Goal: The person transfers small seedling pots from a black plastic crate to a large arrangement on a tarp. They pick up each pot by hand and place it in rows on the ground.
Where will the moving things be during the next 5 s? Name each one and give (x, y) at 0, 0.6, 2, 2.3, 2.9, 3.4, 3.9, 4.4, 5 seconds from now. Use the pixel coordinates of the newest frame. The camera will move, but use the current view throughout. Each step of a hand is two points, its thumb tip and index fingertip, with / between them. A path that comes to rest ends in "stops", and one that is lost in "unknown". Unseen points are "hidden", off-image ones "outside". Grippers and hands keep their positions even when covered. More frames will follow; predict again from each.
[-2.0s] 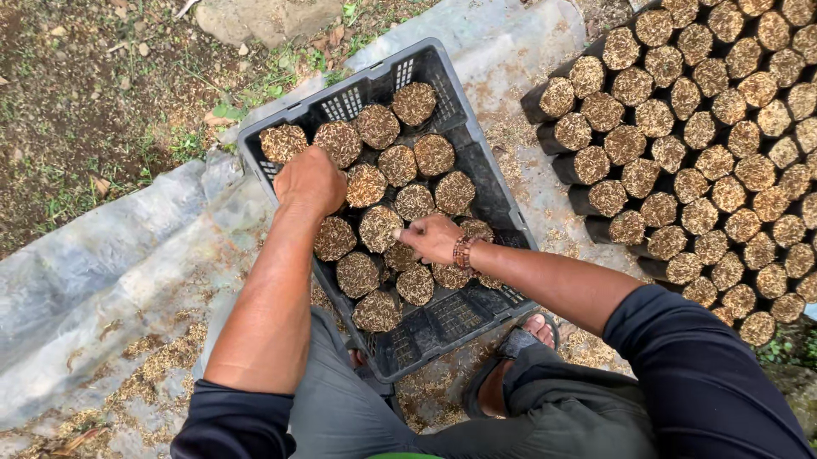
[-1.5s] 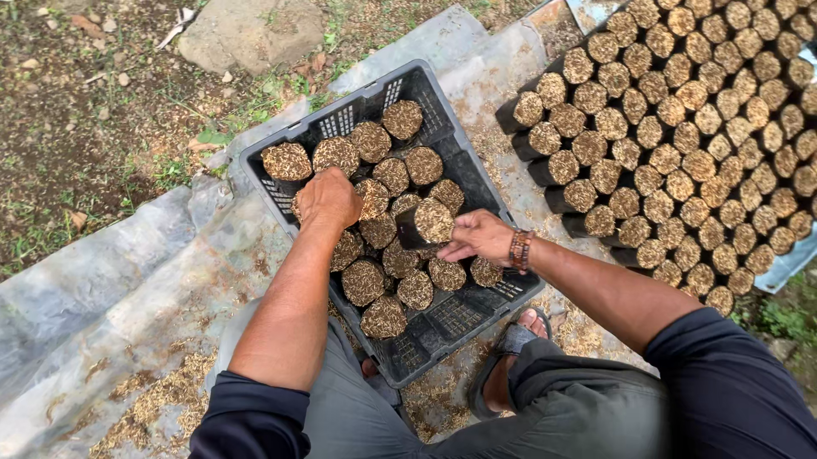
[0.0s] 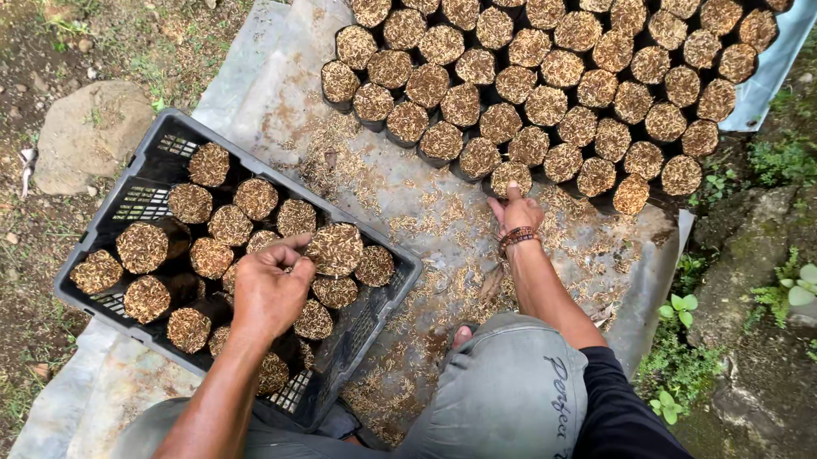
black seedling pot with husk-topped soil: (334, 249) (461, 213) (532, 185) stops
black seedling pot with husk-topped soil: (269, 374) (269, 374) (269, 374) (269, 374) (311, 318) (557, 222) (574, 198) (568, 196) (568, 201)
black seedling pot with husk-topped soil: (223, 342) (223, 342) (223, 342) (223, 342) (242, 359) (259, 288) (355, 269) (446, 255) (486, 239)
left hand: (302, 268)/(298, 285) (443, 225)/(435, 240) (211, 280)/(201, 274) (226, 320)/(230, 315) (241, 320)/(245, 323) (233, 275)/(220, 285) (325, 254)/(321, 262) (416, 249)/(410, 255) (473, 234)/(462, 245)
right hand: (513, 183)/(512, 203) (494, 224)/(487, 229) (504, 182)/(506, 179) (312, 345)/(330, 331) (339, 293)/(361, 288) (572, 240)/(567, 249) (574, 221)/(571, 224) (563, 216)/(555, 220) (501, 252)/(500, 264)

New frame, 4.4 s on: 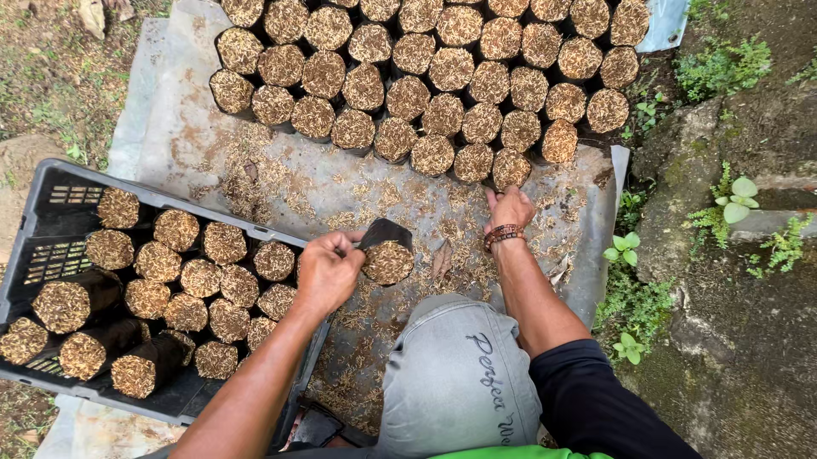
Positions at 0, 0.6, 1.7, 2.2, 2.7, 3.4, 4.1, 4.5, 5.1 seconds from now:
black seedling pot with husk-topped soil: (387, 259) (433, 230) (546, 184) stops
black seedling pot with husk-topped soil: (133, 375) (133, 375) (133, 375) (133, 375) (152, 402) (338, 206) (591, 172) (590, 134) (591, 136)
black seedling pot with husk-topped soil: (82, 356) (82, 356) (82, 356) (82, 356) (109, 376) (117, 349) (136, 292) (143, 289) (186, 270)
left hand: (357, 258)/(348, 267) (414, 230)/(405, 243) (280, 242)/(272, 255) (124, 334)/(116, 330) (77, 387)/(60, 381) (83, 358)/(84, 350) (98, 305)/(94, 320) (107, 305)/(102, 317) (148, 283)/(143, 286)
right hand: (512, 188)/(505, 194) (454, 238)/(455, 251) (562, 192)/(559, 207) (310, 271)/(314, 270) (171, 389)/(198, 374) (377, 199)/(384, 214) (602, 191)/(594, 193) (602, 151)/(610, 155) (598, 145)/(599, 148)

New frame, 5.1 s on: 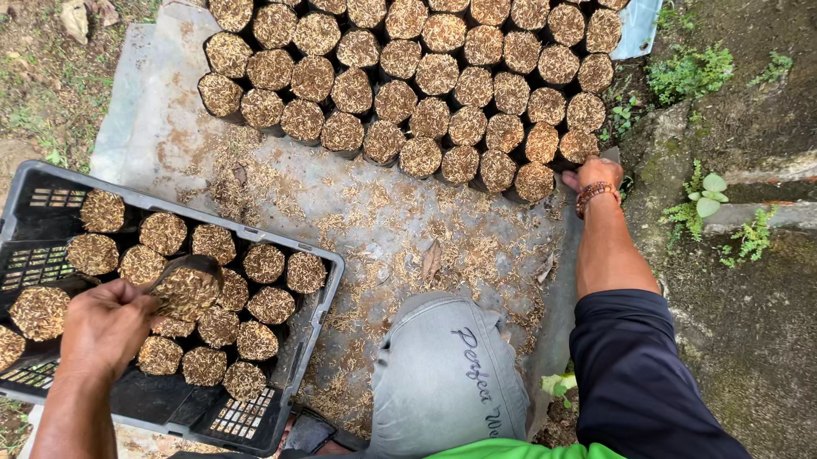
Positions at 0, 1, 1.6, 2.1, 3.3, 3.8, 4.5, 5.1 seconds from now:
black seedling pot with husk-topped soil: (186, 289) (337, 236) (497, 245) (577, 192) (586, 189) stops
black seedling pot with husk-topped soil: (41, 312) (41, 312) (41, 312) (41, 312) (41, 312) (41, 312) (73, 333) (215, 177)
black seedling pot with husk-topped soil: (9, 347) (9, 347) (9, 347) (9, 347) (9, 347) (30, 367) (49, 354) (31, 342)
left hand: (149, 304)/(145, 307) (306, 245)/(297, 253) (435, 251)/(415, 227) (381, 259)/(368, 246) (153, 298)/(135, 293) (2, 386)/(7, 382) (39, 367)/(60, 381) (17, 368)/(27, 376)
right hand: (586, 154)/(588, 157) (553, 192)/(546, 198) (513, 260)/(508, 265) (584, 215)/(577, 219) (549, 183)/(550, 204) (179, 348)/(200, 328) (100, 307)/(111, 314) (246, 165)/(245, 174)

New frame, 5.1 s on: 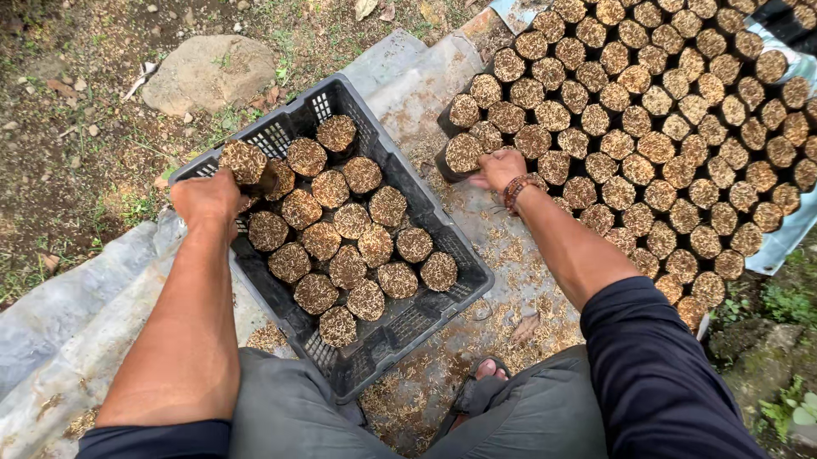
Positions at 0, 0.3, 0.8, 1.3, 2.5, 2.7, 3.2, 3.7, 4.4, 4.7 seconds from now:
black seedling pot with husk-topped soil: (243, 162) (317, 132) (432, 104) (436, 121) (444, 130) stops
black seedling pot with husk-topped soil: (397, 279) (397, 279) (397, 279) (397, 279) (397, 279) (397, 279) (397, 279) (397, 285) (485, 221) (483, 196)
left hand: (227, 173)/(228, 184) (292, 148)/(293, 161) (409, 114)/(401, 124) (427, 136)/(426, 140) (351, 130)/(353, 137) (329, 183)/(323, 182) (317, 235)/(316, 228) (385, 260)/(371, 259) (382, 252)/(379, 252) (382, 260)/(377, 261)
right hand: (480, 160)/(481, 165) (482, 172)/(480, 177) (474, 173)/(468, 176) (458, 167)/(468, 169) (472, 195)/(474, 191) (429, 206)/(433, 201) (415, 269)/(422, 262) (417, 277)/(427, 274) (512, 228)/(525, 239) (495, 208)/(498, 219)

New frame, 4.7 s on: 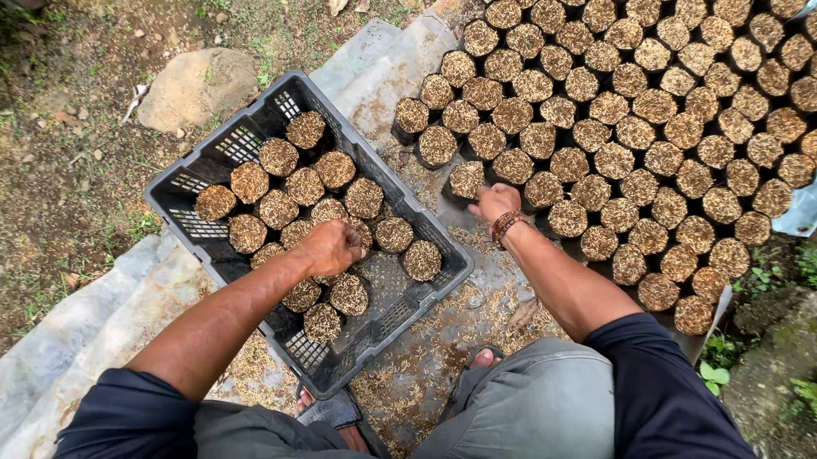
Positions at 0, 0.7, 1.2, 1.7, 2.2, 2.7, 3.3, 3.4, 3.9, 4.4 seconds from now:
black seedling pot with husk-topped soil: (423, 260) (423, 260) (417, 260) (414, 217) (505, 224) (491, 191) stops
black seedling pot with husk-topped soil: (394, 235) (394, 235) (394, 235) (394, 235) (394, 235) (394, 235) (384, 230) (383, 231) (380, 215) (508, 249)
left hand: (360, 255)/(357, 256) (377, 262)/(369, 261) (406, 277)/(399, 287) (387, 221)/(373, 242) (478, 221)/(466, 225) (395, 230)/(395, 237) (381, 238)/(383, 260) (379, 241)/(383, 256) (356, 227)/(357, 246) (491, 251)/(475, 256)
right hand: (481, 191)/(484, 202) (451, 195)/(465, 181) (428, 181)/(438, 176) (436, 238)/(443, 188) (471, 241)/(507, 209) (459, 204)/(504, 191) (466, 229)/(506, 214) (469, 232)/(504, 216) (444, 248)/(457, 203) (477, 262)/(513, 228)

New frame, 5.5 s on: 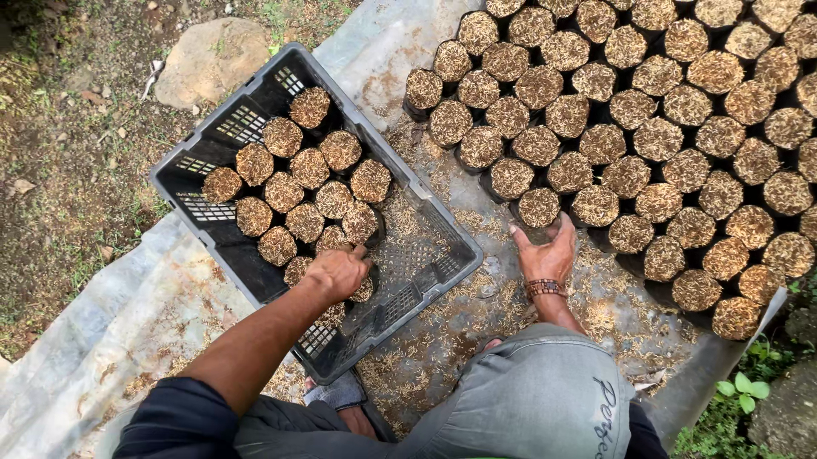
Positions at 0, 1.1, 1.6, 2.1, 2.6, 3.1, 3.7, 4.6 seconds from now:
black seedling pot with husk-topped soil: (360, 287) (456, 231) (568, 234) (565, 236) (577, 230) stops
black seedling pot with husk-topped soil: (360, 223) (360, 223) (360, 223) (359, 234) (346, 201) (510, 228) (632, 260) (605, 258)
left hand: (354, 270)/(355, 266) (424, 225)/(410, 231) (388, 235)/(379, 246) (373, 259)/(371, 246) (358, 223)/(372, 242) (482, 249)/(472, 262) (470, 219)/(451, 232) (299, 230)/(288, 230)
right hand: (512, 230)/(567, 213) (481, 240)/(485, 253) (572, 257)/(572, 268) (564, 252)/(565, 268) (519, 236)/(513, 241) (515, 234)/(519, 249) (637, 278)/(629, 283) (614, 248)/(647, 246)

